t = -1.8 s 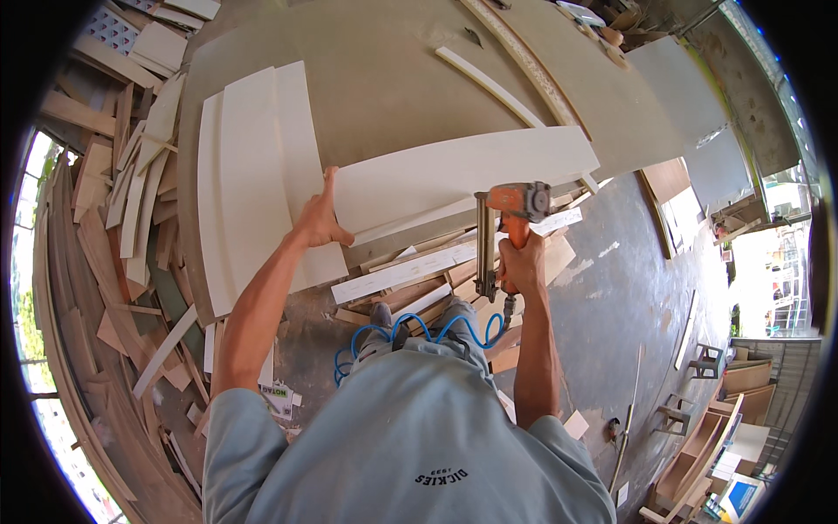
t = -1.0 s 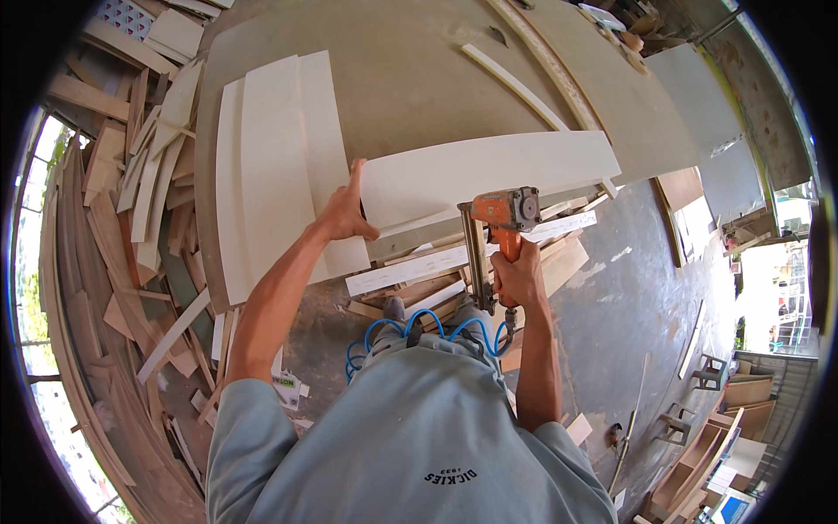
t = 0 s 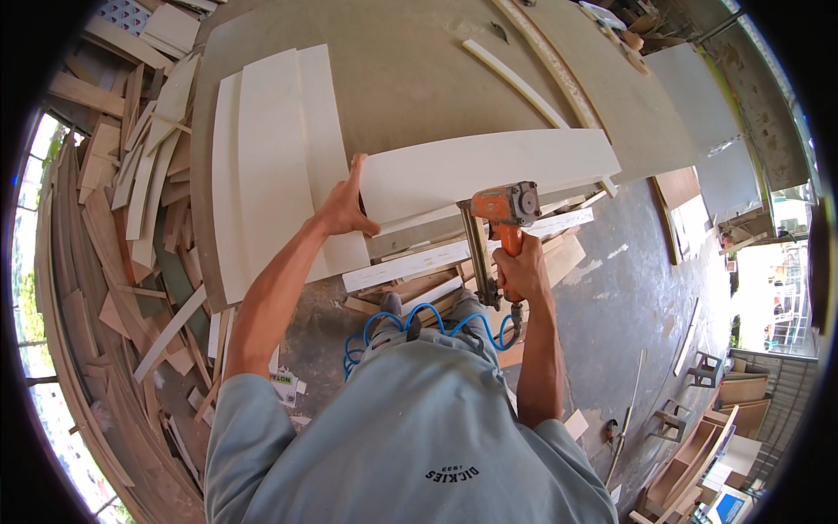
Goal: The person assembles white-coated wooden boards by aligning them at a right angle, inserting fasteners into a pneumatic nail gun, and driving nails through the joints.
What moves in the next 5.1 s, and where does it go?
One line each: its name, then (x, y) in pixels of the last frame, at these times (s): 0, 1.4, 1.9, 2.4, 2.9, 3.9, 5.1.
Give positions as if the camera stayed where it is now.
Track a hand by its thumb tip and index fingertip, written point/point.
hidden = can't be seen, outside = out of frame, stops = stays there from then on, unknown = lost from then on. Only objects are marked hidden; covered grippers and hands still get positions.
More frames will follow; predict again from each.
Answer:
orange pneumatic nail gun: (503, 220) (521, 242) (521, 252) (526, 261) (512, 254) (489, 231) (456, 173)
left hand: (375, 227)/(359, 153) (376, 223)/(360, 152) (396, 200)/(376, 172) (437, 179)/(436, 174) (365, 191)/(356, 184) (373, 205)/(376, 207) (381, 205)/(384, 209)
right hand: (498, 250)/(498, 244) (509, 265)/(507, 260) (508, 277)/(507, 266) (509, 283)/(508, 271) (496, 279)/(498, 266) (478, 260)/(477, 250) (458, 197)/(462, 204)

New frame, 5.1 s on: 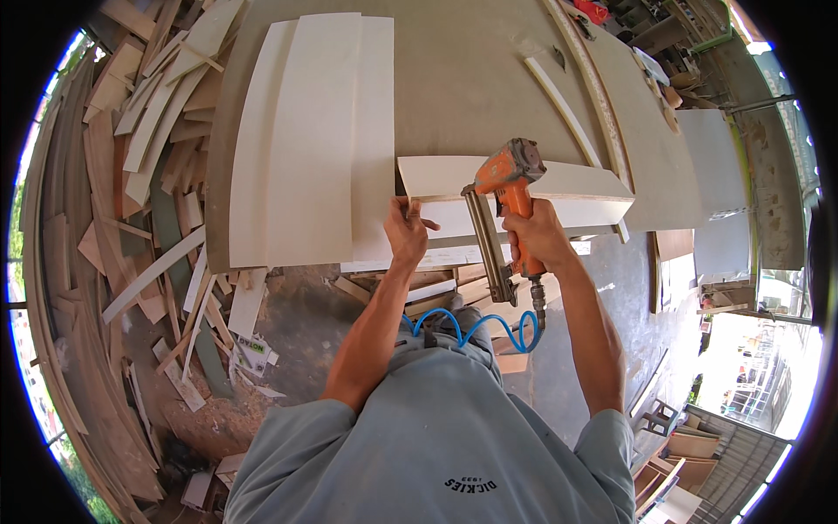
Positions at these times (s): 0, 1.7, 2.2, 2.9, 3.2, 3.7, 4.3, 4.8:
orange pneumatic nail gun: (508, 190) (507, 190) (514, 177) (474, 180) (473, 181) (469, 177) (466, 177) (555, 223)
right hand: (505, 213)/(505, 220) (501, 218)/(503, 229) (504, 202)/(508, 212) (469, 208)/(475, 221) (469, 209)/(476, 222) (469, 209)/(474, 219) (466, 209)/(470, 218) (538, 248)/(537, 243)

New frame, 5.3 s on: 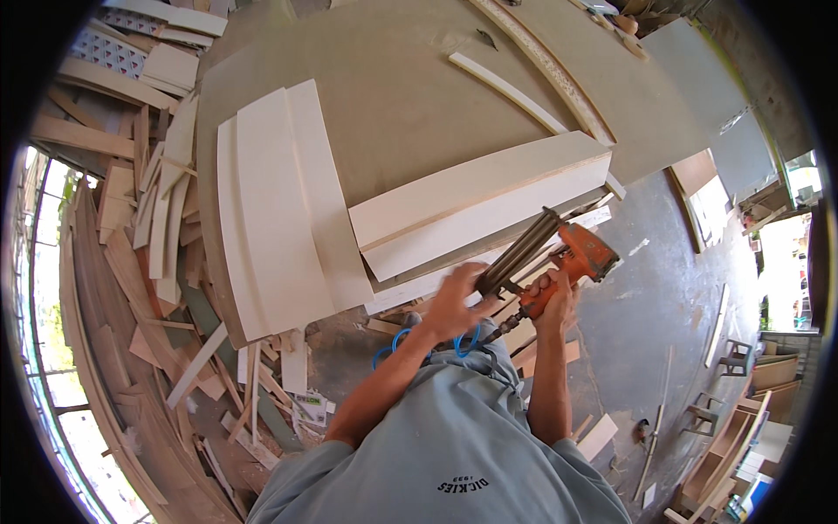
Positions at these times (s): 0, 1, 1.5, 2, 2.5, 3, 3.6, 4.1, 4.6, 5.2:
orange pneumatic nail gun: (568, 258) (494, 274) (462, 265) (460, 259) (461, 259) (456, 254) (474, 279) (486, 305) (492, 292) (484, 278)
left hand: (482, 295)/(471, 260) (455, 280)/(461, 244) (423, 270)/(423, 245) (421, 265)/(422, 239) (423, 266)/(422, 241) (419, 262)/(420, 238) (436, 279)/(435, 253) (378, 262)/(380, 262) (333, 264)/(358, 264) (347, 246)/(353, 248)
right hand: (552, 269)/(551, 257) (474, 287)/(475, 279) (439, 275)/(440, 273) (438, 269)/(440, 270) (438, 267)/(439, 265) (433, 264)/(436, 260) (452, 287)/(452, 287) (473, 305)/(472, 298) (475, 300)/(472, 286) (465, 297)/(458, 276)

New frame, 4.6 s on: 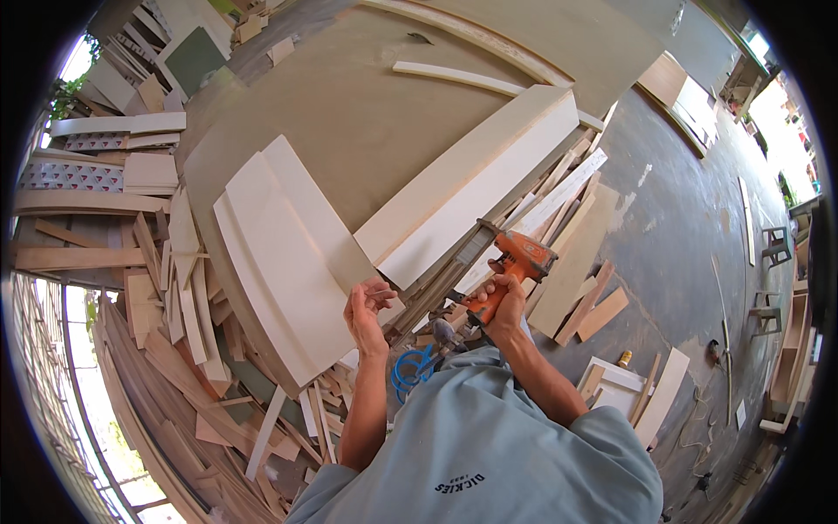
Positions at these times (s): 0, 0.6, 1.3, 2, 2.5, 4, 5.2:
orange pneumatic nail gun: (512, 263) (496, 252) (583, 257) (623, 221) (650, 261) (567, 157) (297, 370)
L-shaped white board assembly: (470, 181) (467, 177) (481, 174) (556, 70) (561, 29) (577, 26) (577, 26)
left hand: (354, 287)/(377, 281) (362, 267)/(369, 268) (366, 258)/(377, 252) (432, 178)/(430, 169) (513, 55)/(517, 67) (544, 198)/(513, 182) (358, 390)/(299, 419)
right hand: (498, 276)/(492, 265) (486, 275)/(474, 259) (577, 257)/(576, 256) (615, 219)/(614, 221) (645, 262)/(644, 263) (566, 166)/(553, 168) (387, 334)/(364, 324)

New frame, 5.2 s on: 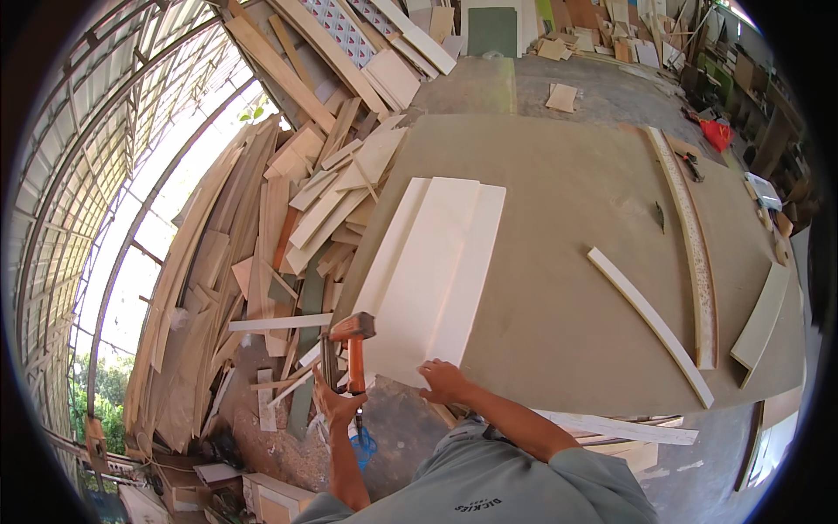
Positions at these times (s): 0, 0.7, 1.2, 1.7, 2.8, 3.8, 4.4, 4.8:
orange pneumatic nail gun: (350, 346) (334, 303) (349, 288) (353, 288) (378, 306) stops
narrow white board: (429, 272) (437, 257) (483, 250) (605, 272) stops
wide white panel: (450, 282) (450, 282) (450, 282) (428, 274) (493, 276) (515, 310) (523, 285) (511, 283)
left hand: (367, 397)/(314, 366) (344, 344)/(303, 320) (347, 330)/(317, 296) (359, 331)/(329, 301) (385, 353)/(350, 323) (501, 383)/(476, 378) (461, 319)/(437, 302) (443, 298)/(429, 278)
right hand: (422, 392)/(419, 369) (406, 374)/(396, 350) (468, 376)/(468, 349) (402, 389)/(389, 369) (552, 362)/(551, 340) (595, 369)/(612, 364) (516, 393)/(541, 394) (488, 390)/(498, 382)

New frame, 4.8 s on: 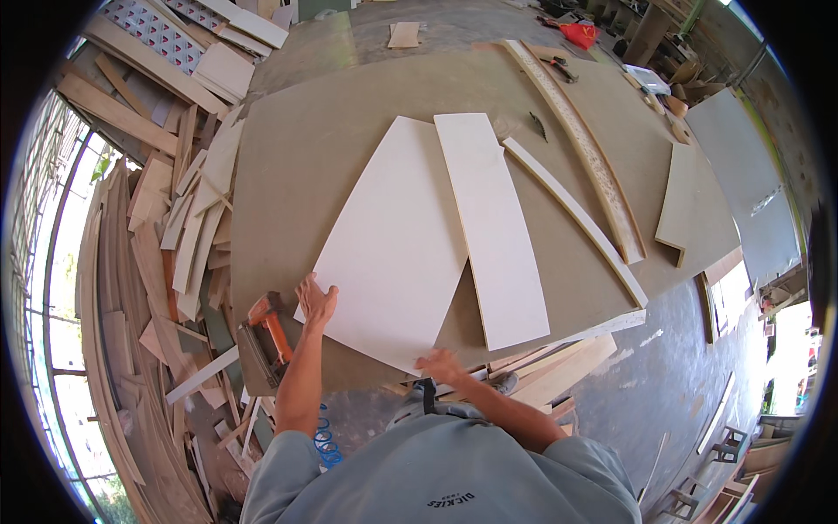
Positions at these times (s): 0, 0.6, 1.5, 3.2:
narrow white board: (492, 220) (496, 222) (528, 336) (465, 367)
left hand: (332, 289)/(310, 274) (431, 351)/(426, 338) (374, 416)/(376, 394) (313, 425)/(327, 432)
right hand: (419, 362)/(426, 347) (469, 288)/(520, 248) (529, 326)/(520, 315) (465, 176)/(481, 145)

